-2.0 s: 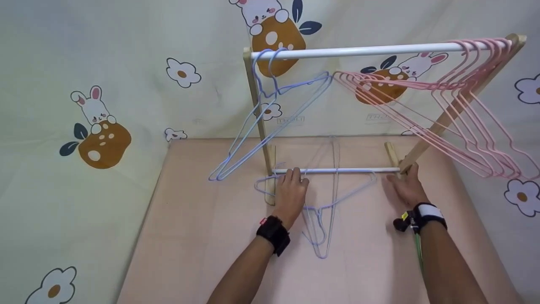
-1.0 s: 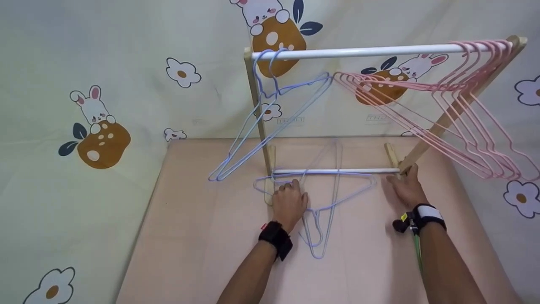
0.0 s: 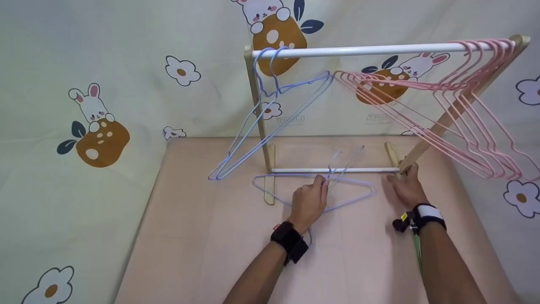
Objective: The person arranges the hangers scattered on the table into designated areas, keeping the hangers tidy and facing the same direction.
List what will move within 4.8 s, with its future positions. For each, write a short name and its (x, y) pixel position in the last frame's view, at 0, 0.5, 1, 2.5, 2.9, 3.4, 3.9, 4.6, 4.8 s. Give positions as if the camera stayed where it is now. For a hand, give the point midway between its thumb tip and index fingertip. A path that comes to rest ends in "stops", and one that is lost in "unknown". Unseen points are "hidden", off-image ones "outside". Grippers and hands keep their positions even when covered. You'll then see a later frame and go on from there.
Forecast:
blue wire hanger: (332, 193) (342, 198) (329, 183) (332, 178) (329, 174) (324, 179) (319, 184) (325, 159) (332, 144)
blue wire hanger: (314, 190) (331, 208) (307, 187) (297, 197) (301, 200) (286, 199) (280, 206) (299, 179) (303, 166)
left hand: (322, 186) (327, 191) (317, 175) (315, 178) (308, 178) (308, 189) (304, 186) (299, 169) (301, 162)

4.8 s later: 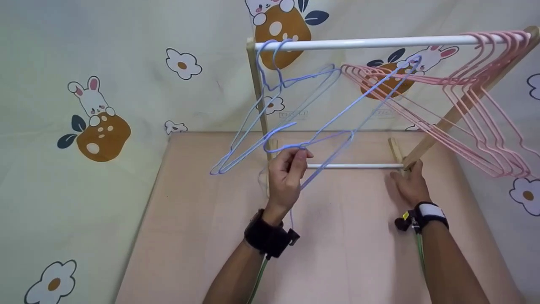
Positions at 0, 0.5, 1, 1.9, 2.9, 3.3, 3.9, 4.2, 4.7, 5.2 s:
blue wire hanger: (336, 139) (372, 155) (342, 133) (339, 126) (329, 152) (318, 145) (309, 129) (302, 119) (295, 100) (293, 99)
blue wire hanger: (305, 162) (295, 192) (297, 188) (298, 185) (310, 213) (301, 217) stops
left hand: (304, 158) (315, 148) (302, 154) (277, 139) (276, 166) (277, 167) (283, 142) (285, 127) (283, 102) (283, 95)

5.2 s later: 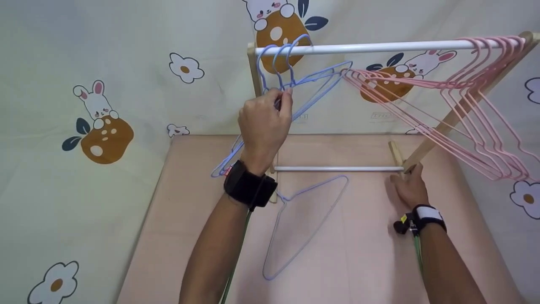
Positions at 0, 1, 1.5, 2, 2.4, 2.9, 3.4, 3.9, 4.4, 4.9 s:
blue wire hanger: (294, 103) (293, 113) (292, 114) stops
left hand: (283, 98) (281, 104) (277, 107) (294, 140) (296, 165) (286, 186) (284, 197) (282, 199) (290, 193) (303, 197)

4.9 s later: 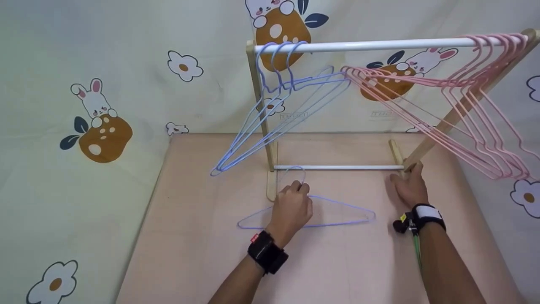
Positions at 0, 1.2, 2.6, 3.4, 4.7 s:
blue wire hanger: (305, 213) (316, 209) (303, 164) (307, 106) (303, 109)
left hand: (303, 196) (317, 200) (305, 149) (307, 88) (303, 90)

